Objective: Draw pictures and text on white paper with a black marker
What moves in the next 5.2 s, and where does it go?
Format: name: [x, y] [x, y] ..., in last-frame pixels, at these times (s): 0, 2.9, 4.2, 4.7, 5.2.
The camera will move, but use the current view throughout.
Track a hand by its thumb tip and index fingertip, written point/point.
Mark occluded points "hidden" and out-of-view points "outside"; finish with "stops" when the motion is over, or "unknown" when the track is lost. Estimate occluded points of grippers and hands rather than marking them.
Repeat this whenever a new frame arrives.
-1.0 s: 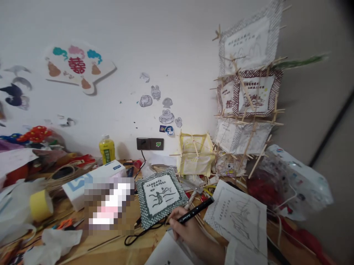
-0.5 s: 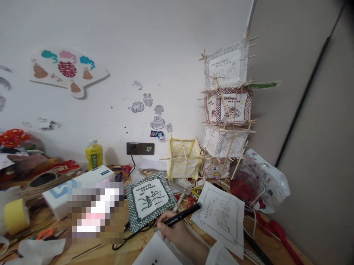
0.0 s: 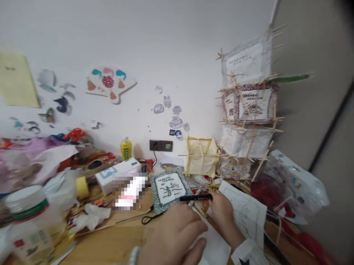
slim black pen with gold tip: hidden hidden hidden [197, 226] [200, 217]
white paper sheet: hidden outside [193, 254] [192, 257] [190, 262]
right hand: [212, 198]/[207, 195] [220, 180]/[219, 184] unknown

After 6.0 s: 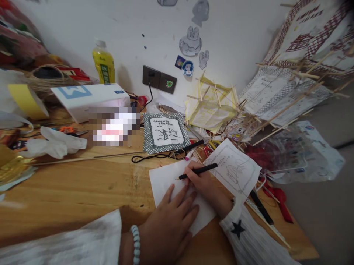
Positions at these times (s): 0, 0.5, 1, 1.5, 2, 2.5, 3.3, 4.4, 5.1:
slim black pen with gold tip: [198, 172] [198, 173] [198, 172] [201, 172] [202, 175] [200, 179] [199, 177] [201, 175] [201, 173]
left hand: [185, 233]/[201, 210] [183, 234]/[200, 211] [198, 235]/[201, 210] [198, 239]/[199, 211] [195, 239]/[198, 209] stops

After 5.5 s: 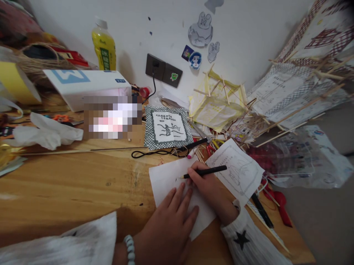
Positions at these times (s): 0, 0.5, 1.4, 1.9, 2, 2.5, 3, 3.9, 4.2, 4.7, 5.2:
slim black pen with gold tip: [204, 172] [205, 172] [206, 172] [209, 171] [207, 173] [203, 179] [202, 180] [200, 179] stops
left hand: [196, 240]/[198, 209] [196, 241]/[199, 211] [196, 241]/[199, 211] [197, 242]/[199, 211] [197, 239]/[198, 209] [193, 227]/[193, 203] [193, 228]/[194, 208] [196, 228]/[195, 206] stops
right hand: [188, 169]/[192, 180] [189, 169]/[192, 179] [189, 168]/[191, 179] [193, 167]/[195, 179] [190, 169]/[189, 174] [184, 176]/[186, 185] [184, 176]/[187, 185] [183, 177]/[184, 186] [184, 175]/[186, 184] [184, 174]/[184, 179] [185, 173]/[184, 179]

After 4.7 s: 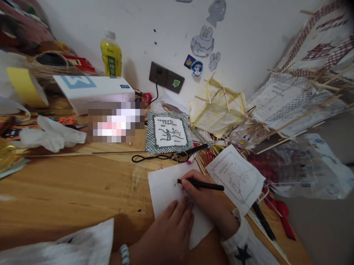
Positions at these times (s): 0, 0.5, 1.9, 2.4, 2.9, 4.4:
left hand: [194, 237]/[193, 214] [195, 238]/[194, 214] [194, 245]/[195, 216] [193, 245]/[194, 214] [193, 251]/[194, 215] [195, 248]/[195, 216]

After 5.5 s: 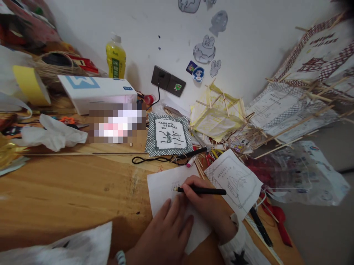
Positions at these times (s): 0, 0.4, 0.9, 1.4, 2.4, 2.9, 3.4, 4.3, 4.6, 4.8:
slim black pen with gold tip: [201, 191] [198, 191] [199, 191] [199, 189] [205, 183] [207, 182] [206, 184] [200, 187] [202, 186] [203, 188]
left hand: [192, 252]/[191, 218] [192, 252]/[191, 219] [193, 251]/[191, 219] [191, 253]/[192, 219] [191, 255]/[192, 222] [191, 253]/[192, 221] [191, 246]/[192, 221] [193, 247]/[191, 221] [193, 243]/[191, 220] [194, 246]/[193, 221]
right hand: [185, 184]/[184, 193] [181, 187]/[182, 197] [183, 186]/[183, 195] [183, 184]/[184, 193] [190, 179]/[191, 189] [192, 178]/[194, 188] [190, 181]/[190, 190] [184, 185]/[186, 196] stops

